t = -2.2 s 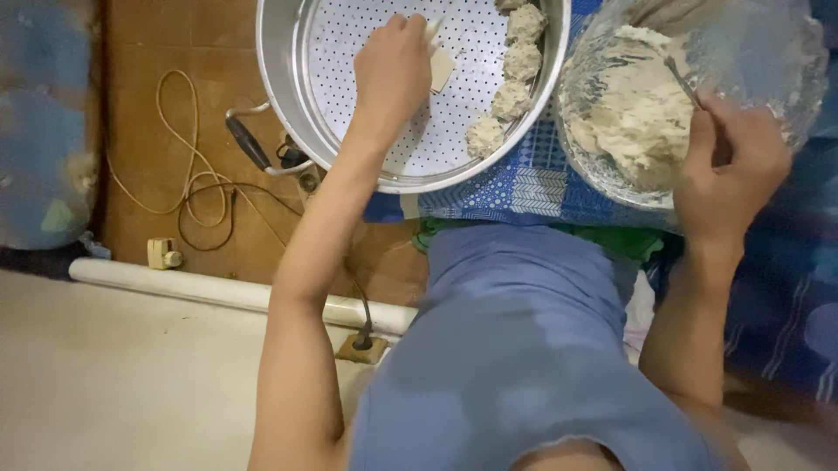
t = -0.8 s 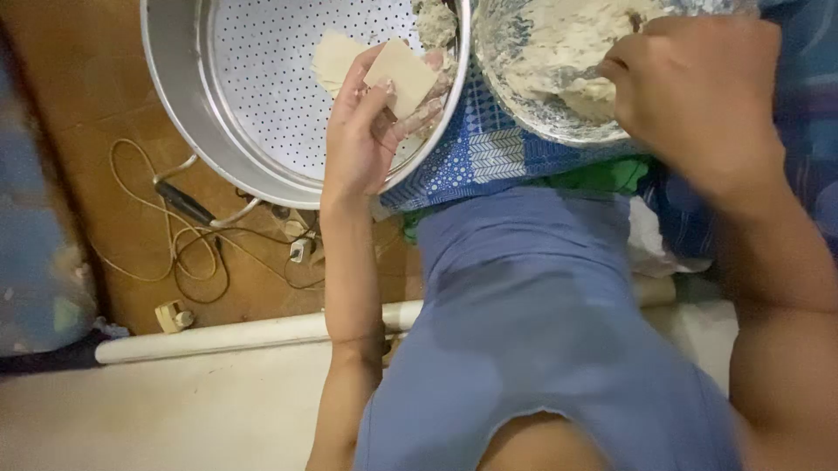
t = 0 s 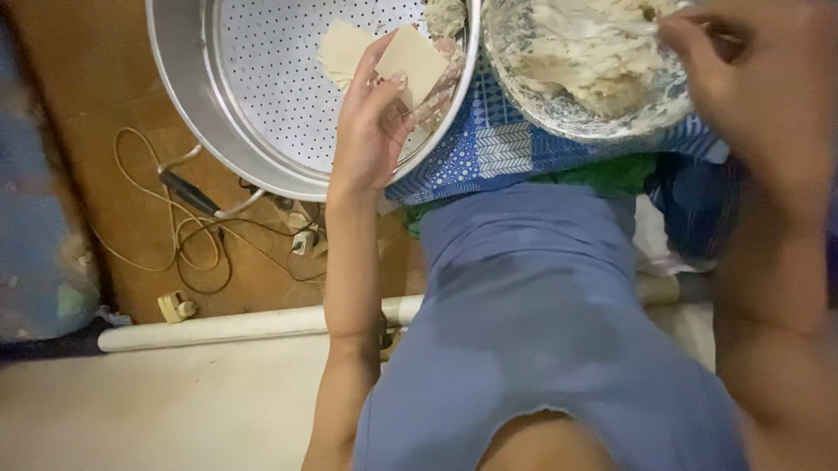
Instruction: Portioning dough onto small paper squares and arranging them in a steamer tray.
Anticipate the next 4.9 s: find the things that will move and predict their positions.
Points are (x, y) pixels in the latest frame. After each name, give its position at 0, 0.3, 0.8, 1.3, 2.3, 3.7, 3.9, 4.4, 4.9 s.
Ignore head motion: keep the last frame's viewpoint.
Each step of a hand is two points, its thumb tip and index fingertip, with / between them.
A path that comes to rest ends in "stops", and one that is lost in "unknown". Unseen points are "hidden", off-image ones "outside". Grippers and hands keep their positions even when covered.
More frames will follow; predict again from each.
metal fork: (648, 29) (623, 76) (611, 72) (607, 78) (479, 89) (489, 72) (472, 89) (466, 97) (474, 91)
small cream paper square: (411, 64) (412, 65) (425, 67) (424, 72) (402, 87) (382, 75) (381, 77) (382, 73) (374, 71)
left hand: (405, 78)/(402, 38) (405, 79)/(404, 41) (415, 78)/(420, 41) (414, 88)/(415, 46) (394, 82)/(404, 59) (378, 77)/(368, 35) (371, 76)/(366, 34) (366, 75)/(357, 32) (359, 78)/(352, 34)
right hand: (657, 28)/(662, 33) (653, 73)/(662, 84) (625, 60)/(642, 44) (625, 65)/(634, 63) (521, 91)/(501, 82) (537, 80)/(514, 80) (522, 94)/(492, 91) (529, 106)/(499, 95) (530, 103)/(498, 92)

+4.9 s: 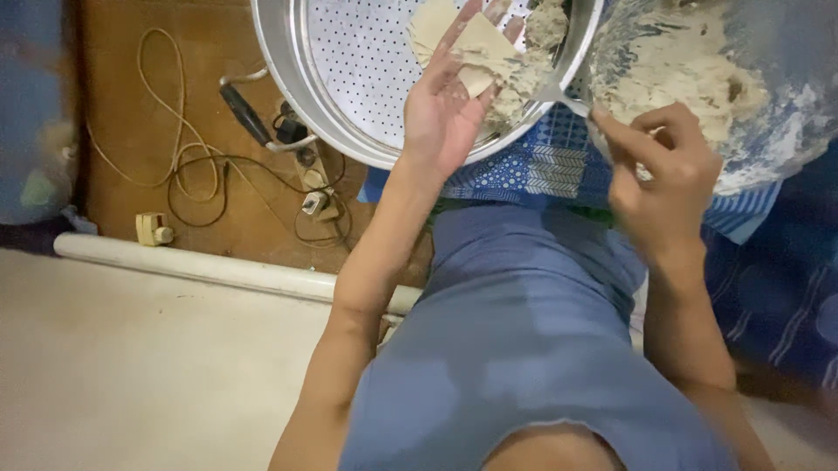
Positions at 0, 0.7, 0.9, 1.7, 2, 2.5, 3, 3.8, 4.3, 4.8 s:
metal fork: (574, 105) (708, 112) (683, 105) (745, 108) (781, 94) (591, 106) (587, 93) (596, 93) (590, 90) (605, 86)
small cream paper square: (481, 54) (496, 64) (501, 67) (502, 71) (504, 72) (503, 71) (499, 63) (488, 49) (497, 50) (512, 64)
left hand: (466, 55)/(472, 10) (495, 64)/(492, 27) (499, 66)/(499, 24) (494, 71)/(507, 24) (497, 72)/(507, 26) (487, 66)/(507, 27) (491, 59)/(504, 20) (487, 56)/(487, 11) (493, 63)/(496, 18) (508, 72)/(509, 39)
right hand: (622, 133)/(600, 112) (727, 118)/(738, 111) (712, 106)/(712, 120) (778, 123)/(776, 112) (815, 113)/(809, 97) (624, 116)/(614, 110) (633, 113)/(613, 101) (642, 108)/(632, 94) (627, 110)/(617, 94) (646, 96)/(642, 87)

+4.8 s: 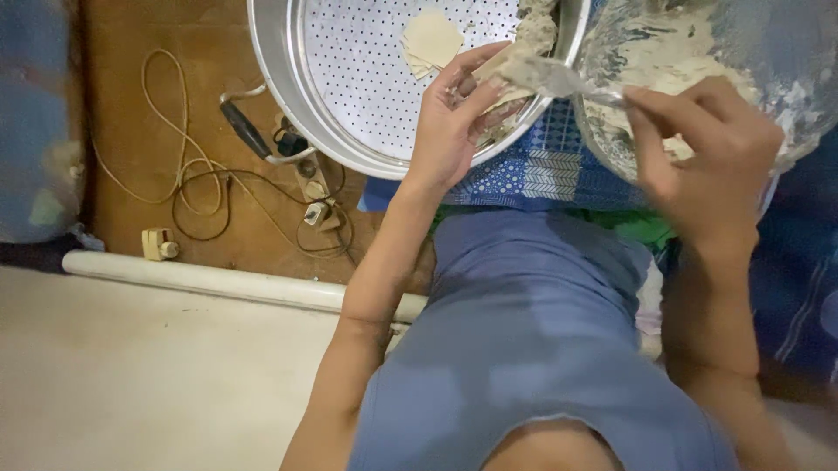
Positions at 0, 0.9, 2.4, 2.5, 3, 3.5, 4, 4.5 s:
metal fork: (596, 93) (618, 84) (625, 75) (637, 67) (590, 111) (555, 110) (593, 88) (540, 109)
small cream paper square: (504, 75) (506, 79) (513, 101) (511, 95) (494, 76) (488, 73) (485, 60) (483, 57)
left hand: (500, 83)/(500, 51) (501, 82)/(506, 51) (515, 94)/(526, 84) (508, 91)/(520, 78) (495, 76)/(483, 20) (480, 79)/(485, 23) (462, 56)/(476, 11) (462, 66)/(456, 14)
right hand: (636, 101)/(631, 93) (658, 90)/(655, 81) (667, 67)/(668, 63) (688, 58)/(685, 58) (622, 121)/(625, 107) (588, 125)/(580, 117) (634, 101)/(628, 91) (579, 123)/(567, 113)

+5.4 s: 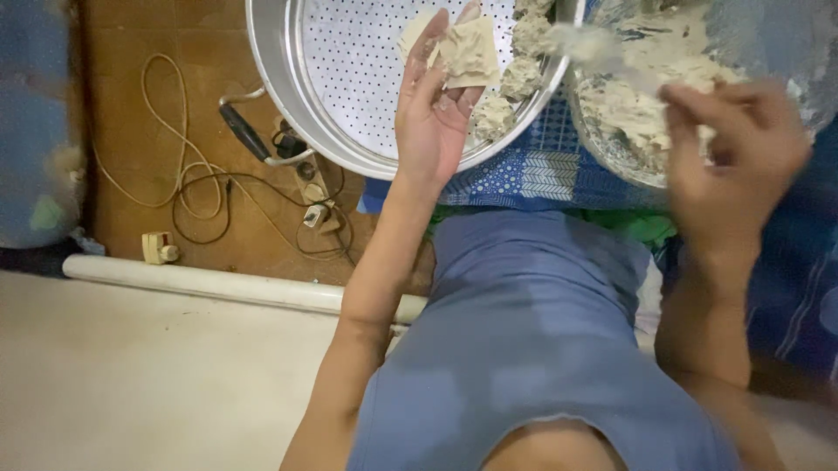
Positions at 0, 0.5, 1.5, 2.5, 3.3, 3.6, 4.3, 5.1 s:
metal fork: (635, 75) (703, 108) (678, 121) (583, 99) (582, 102) (604, 102) (590, 97) (583, 100)
small cream paper square: (467, 52) (504, 84) (510, 85) (509, 91) (500, 91) (497, 83) (490, 69) (488, 60)
left hand: (447, 64)/(441, 19) (478, 66)/(497, 59) (494, 71)/(512, 49) (485, 75)/(510, 58) (505, 83)/(520, 59) (496, 75)/(508, 51) (489, 64)/(492, 34) (489, 72)/(482, 43)
right hand: (673, 97)/(672, 87) (723, 98)/(745, 107) (691, 112)/(715, 122) (615, 108)/(608, 103) (611, 112)/(610, 102) (643, 102)/(646, 87) (623, 108)/(624, 100) (613, 110)/(611, 103)

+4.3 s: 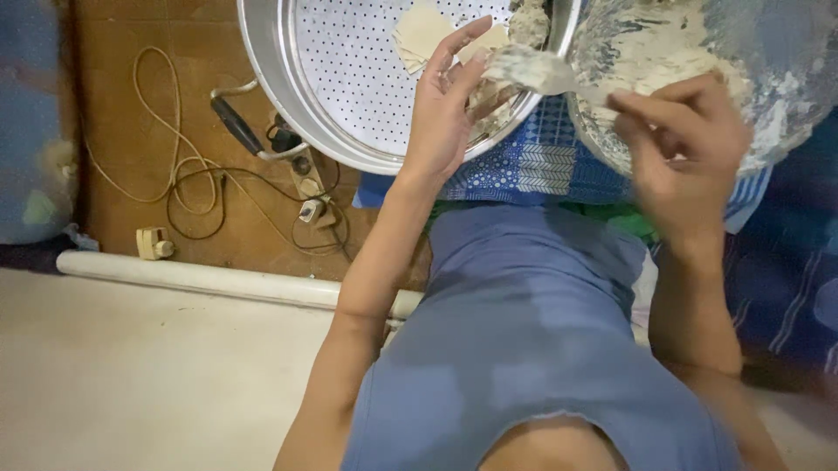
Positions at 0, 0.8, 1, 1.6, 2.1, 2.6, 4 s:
metal fork: (588, 92) (580, 94) (592, 94) (579, 87) (581, 85) (586, 79) (626, 62)
small cream paper square: (487, 63) (485, 53) (478, 50) (475, 51) (489, 59) (501, 73) (503, 63)
left hand: (486, 58)/(489, 27) (486, 66)/(479, 36) (478, 61)/(470, 35) (476, 64)/(467, 31) (489, 70)/(467, 20) (505, 87)/(474, 23) (472, 69)/(474, 11)
right hand: (621, 103)/(622, 94) (610, 105)/(609, 98) (625, 101)/(628, 93) (610, 102)/(607, 92) (613, 94)/(614, 85) (623, 80)/(616, 73) (673, 70)/(668, 59)

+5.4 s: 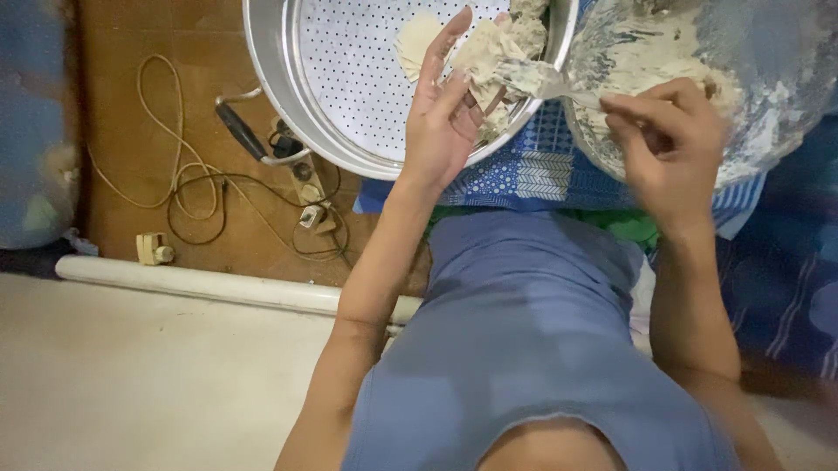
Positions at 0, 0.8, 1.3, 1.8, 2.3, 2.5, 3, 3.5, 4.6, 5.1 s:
metal fork: (581, 97) (572, 106) (598, 102) (704, 110) (661, 122) (653, 120) (595, 96) (573, 109) (597, 94) (585, 99)
small cream paper square: (484, 56) (478, 63) (490, 68) (494, 79) (503, 96) (505, 93) (500, 94) (496, 98) (487, 73) (486, 66)
left hand: (468, 70)/(463, 18) (466, 84)/(456, 17) (471, 79)/(457, 29) (469, 84)/(480, 40) (483, 98)/(503, 50) (487, 93)/(504, 48) (484, 92)/(492, 31) (501, 96)/(499, 56) (482, 71)/(477, 36) (480, 73)/(482, 41)
right hand: (612, 107)/(611, 100) (602, 115)/(600, 106) (636, 109)/(633, 103) (737, 117)/(737, 112) (683, 114)/(688, 118) (677, 112)/(686, 115) (651, 114)/(627, 101) (612, 120)/(599, 110) (639, 110)/(635, 101) (619, 107)/(610, 98)

